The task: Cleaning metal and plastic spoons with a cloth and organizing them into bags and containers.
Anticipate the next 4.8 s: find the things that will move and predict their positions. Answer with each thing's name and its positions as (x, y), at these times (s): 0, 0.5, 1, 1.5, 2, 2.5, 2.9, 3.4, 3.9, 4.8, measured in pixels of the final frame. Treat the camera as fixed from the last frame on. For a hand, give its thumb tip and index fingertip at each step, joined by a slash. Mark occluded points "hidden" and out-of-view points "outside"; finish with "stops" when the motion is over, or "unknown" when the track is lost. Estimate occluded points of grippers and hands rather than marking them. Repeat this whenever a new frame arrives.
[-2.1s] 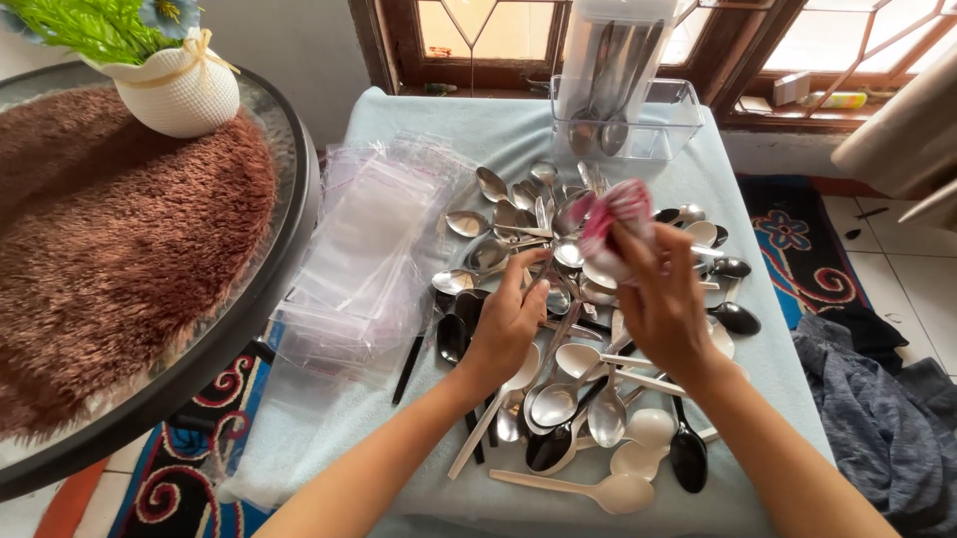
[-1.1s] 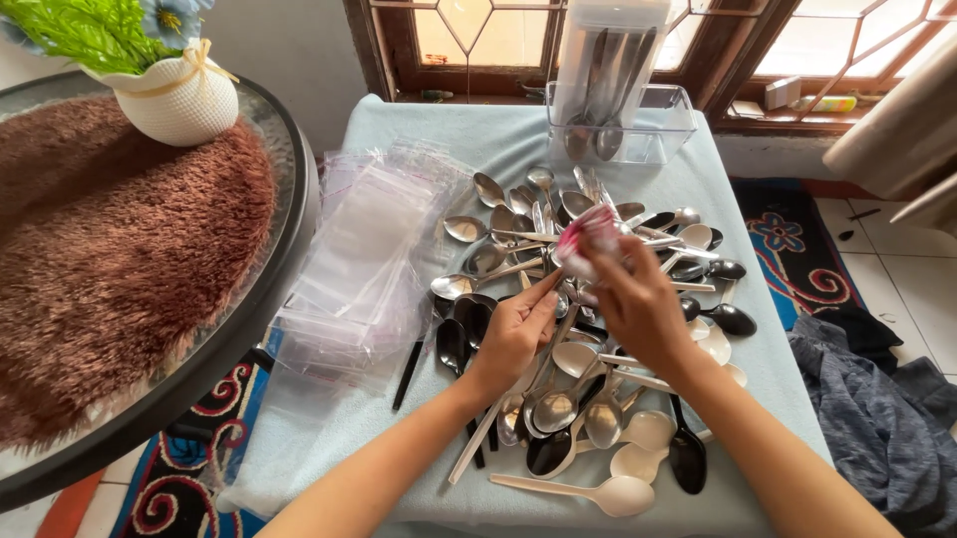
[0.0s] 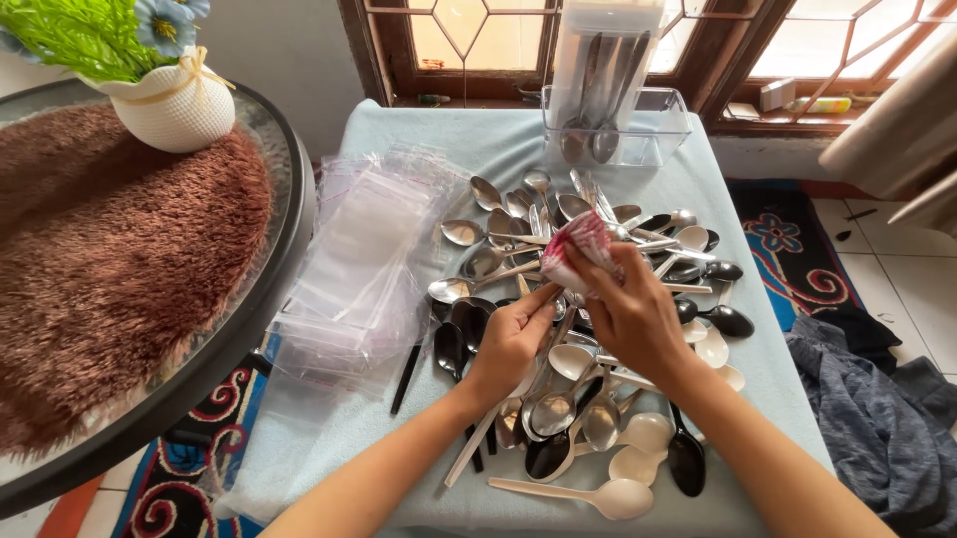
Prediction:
red and white checkered cloth: (579, 251) (576, 248) (575, 251) (574, 254) (575, 253) (605, 234) (600, 238) (585, 242) (564, 259) (530, 300)
metal spoon: (550, 288) (546, 287) (544, 284) (538, 270) (541, 270) (553, 277) (549, 285) (541, 285) (538, 280) (549, 263)
left hand: (550, 308)/(569, 283) (545, 304)/(563, 277) (538, 300)/(557, 273) (528, 288)/(545, 257) (529, 290)/(548, 261) (538, 299)/(561, 272) (524, 279)/(569, 286) (497, 261)/(553, 266) (480, 249)/(548, 252) (493, 261)/(551, 263)
right hand: (591, 287)/(568, 256) (585, 287)/(565, 251) (578, 291)/(563, 251) (576, 296)/(561, 258) (573, 295)/(559, 258) (595, 267)/(591, 230) (590, 271)/(582, 243) (587, 283)/(572, 244) (572, 297)/(553, 263) (547, 334)/(519, 306)

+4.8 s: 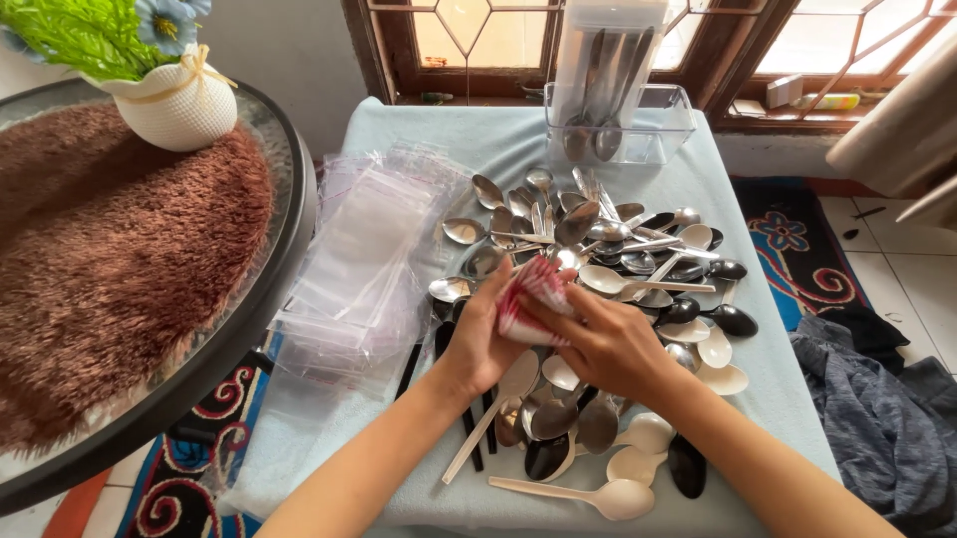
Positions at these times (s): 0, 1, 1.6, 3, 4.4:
red and white checkered cloth: (534, 300) (577, 257) (586, 246) (623, 221) (629, 231)
metal spoon: (553, 263) (545, 280) (554, 283) (557, 272) (567, 275)
left hand: (496, 261)/(556, 264) (537, 287)/(558, 269) (548, 296)/(563, 286) (538, 294)/(559, 276) (540, 298)/(560, 280)
right hand: (551, 335)/(523, 306) (580, 299)/(567, 259) (595, 288)/(578, 250) (624, 267)/(611, 222) (617, 271)/(611, 215)

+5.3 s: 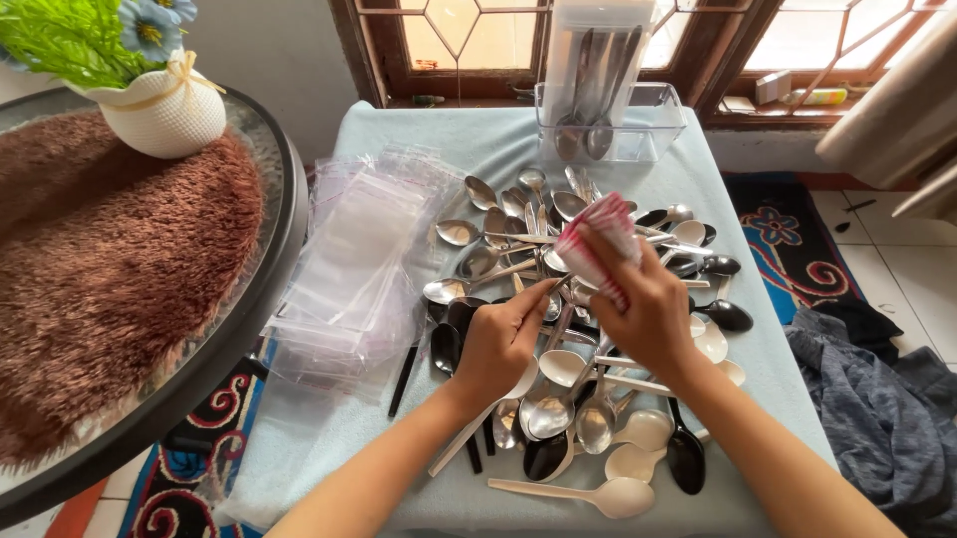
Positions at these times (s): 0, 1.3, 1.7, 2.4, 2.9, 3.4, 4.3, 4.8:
red and white checkered cloth: (598, 244) (572, 266) (577, 259) (612, 230) (610, 231) (588, 244) (566, 263) (564, 268)
metal spoon: (558, 284) (537, 284) (538, 282) (549, 275) (543, 279) (532, 278) (528, 286) (533, 292)
left hand: (538, 304)/(557, 288) (530, 289)/(555, 274) (530, 290)/(551, 271) (531, 295)/(553, 276) (509, 273)/(552, 277) (495, 263)/(543, 267) (501, 265)/(547, 278) (473, 257)/(545, 266)
right hand: (599, 290)/(579, 234) (575, 303)/(558, 262) (583, 296)/(562, 249) (607, 273)/(601, 221) (606, 275)/(593, 217) (589, 282)/(575, 232) (573, 298)/(554, 257) (567, 309)/(548, 262)

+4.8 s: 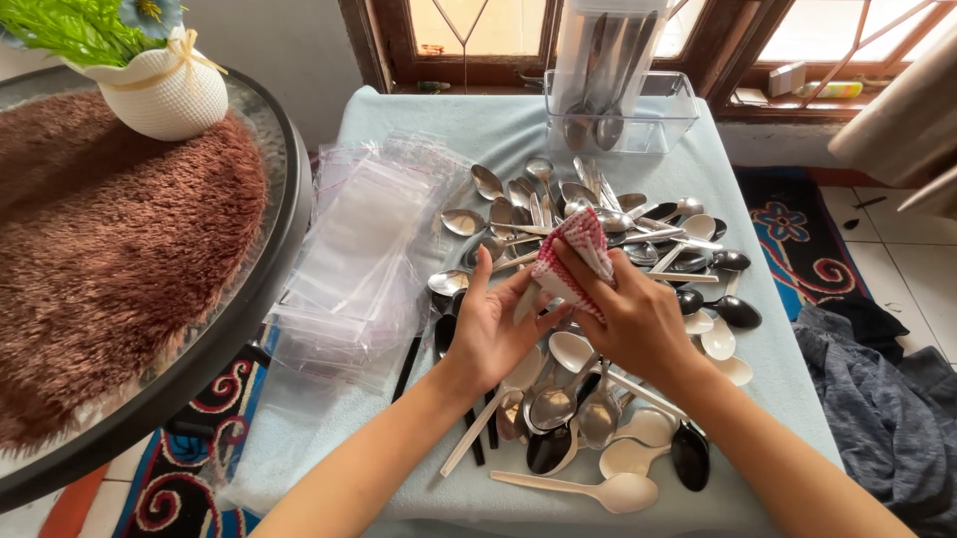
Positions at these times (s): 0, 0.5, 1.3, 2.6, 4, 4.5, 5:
red and white checkered cloth: (573, 260) (556, 275) (546, 286) (534, 294) (532, 306) (529, 317) (583, 251)
metal spoon: (541, 284) (553, 265) (550, 261) (552, 253) (554, 251) (549, 252) (561, 277)
left hand: (480, 247)/(554, 257) (477, 249)/(546, 254) (472, 249)/(544, 251) (479, 249)/(547, 251) (483, 250)/(557, 252) (473, 252)/(553, 250) (557, 290)/(570, 259)
right hand: (574, 301)/(556, 253) (568, 315)/(542, 273) (560, 331)/(532, 288) (555, 326)/(530, 303) (551, 342)/(520, 309) (540, 353)/(511, 325) (583, 287)/(569, 245)

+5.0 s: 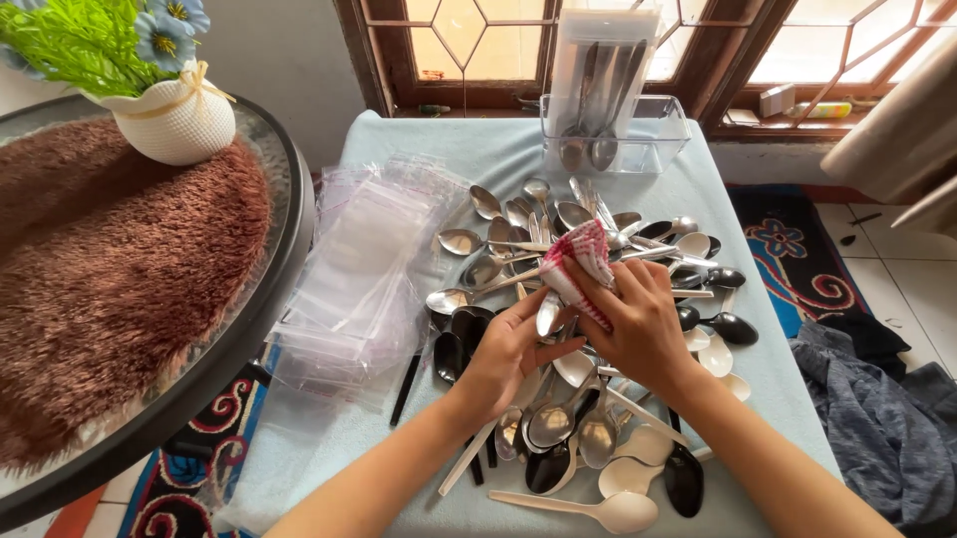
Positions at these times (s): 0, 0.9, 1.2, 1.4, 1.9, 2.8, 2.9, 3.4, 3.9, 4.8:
red and white checkered cloth: (579, 269) (531, 334) (534, 322) (532, 327) (537, 313) (600, 252) (621, 242) (616, 245) (591, 261) (617, 247)
metal spoon: (558, 294) (555, 272) (553, 268) (549, 269) (553, 268) (557, 291) (558, 290) (558, 289) (552, 294) (560, 296)
left hand: (553, 307)/(566, 277) (480, 274)/(562, 272) (477, 271)/(548, 268) (476, 269)/(552, 265) (500, 277)/(551, 274) (543, 303)/(567, 288) (542, 302)/(567, 287) (542, 306)/(565, 288) (542, 308)/(563, 290) (545, 317)/(560, 301)
right hand: (579, 304)/(564, 264) (544, 366)/(509, 342) (551, 354)/(523, 333) (548, 356)/(518, 335) (553, 344)/(523, 316) (598, 292)/(586, 249) (613, 278)/(604, 234) (606, 286)/(597, 236) (594, 304)/(572, 257) (612, 288)/(594, 238)

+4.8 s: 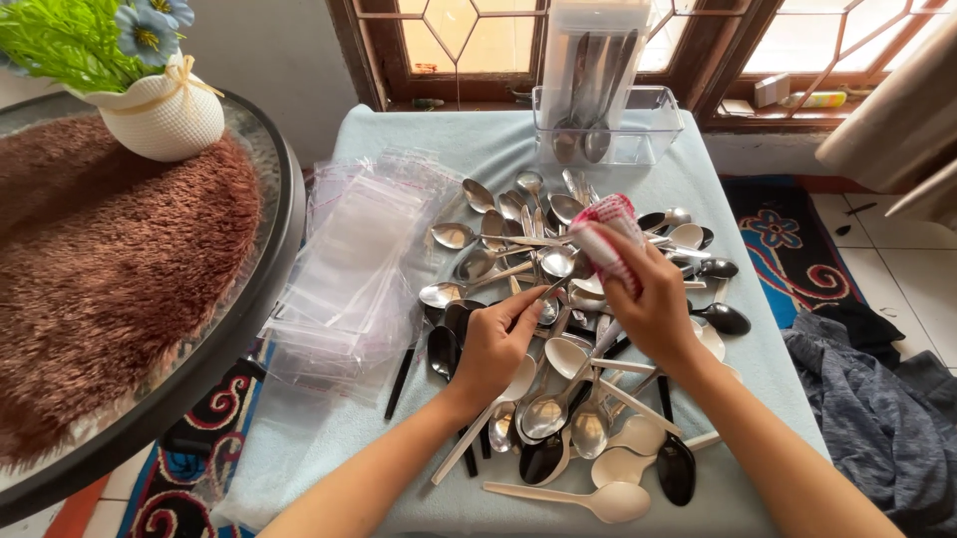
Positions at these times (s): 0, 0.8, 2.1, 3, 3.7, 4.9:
red and white checkered cloth: (609, 239) (573, 264) (554, 275) (533, 311) (531, 305) (533, 303)
metal spoon: (552, 288) (540, 290) (533, 288) (547, 274) (530, 262) (531, 264)
left hand: (538, 309)/(552, 294) (536, 303)/(550, 289) (504, 277)/(550, 287) (477, 267)/(546, 276) (455, 257)/(533, 250) (462, 259)/(536, 252)
right hand: (604, 280)/(585, 230) (582, 308)/(556, 255) (563, 316)/(543, 272) (550, 350)/(514, 317) (555, 346)/(514, 312) (554, 344)/(522, 313)

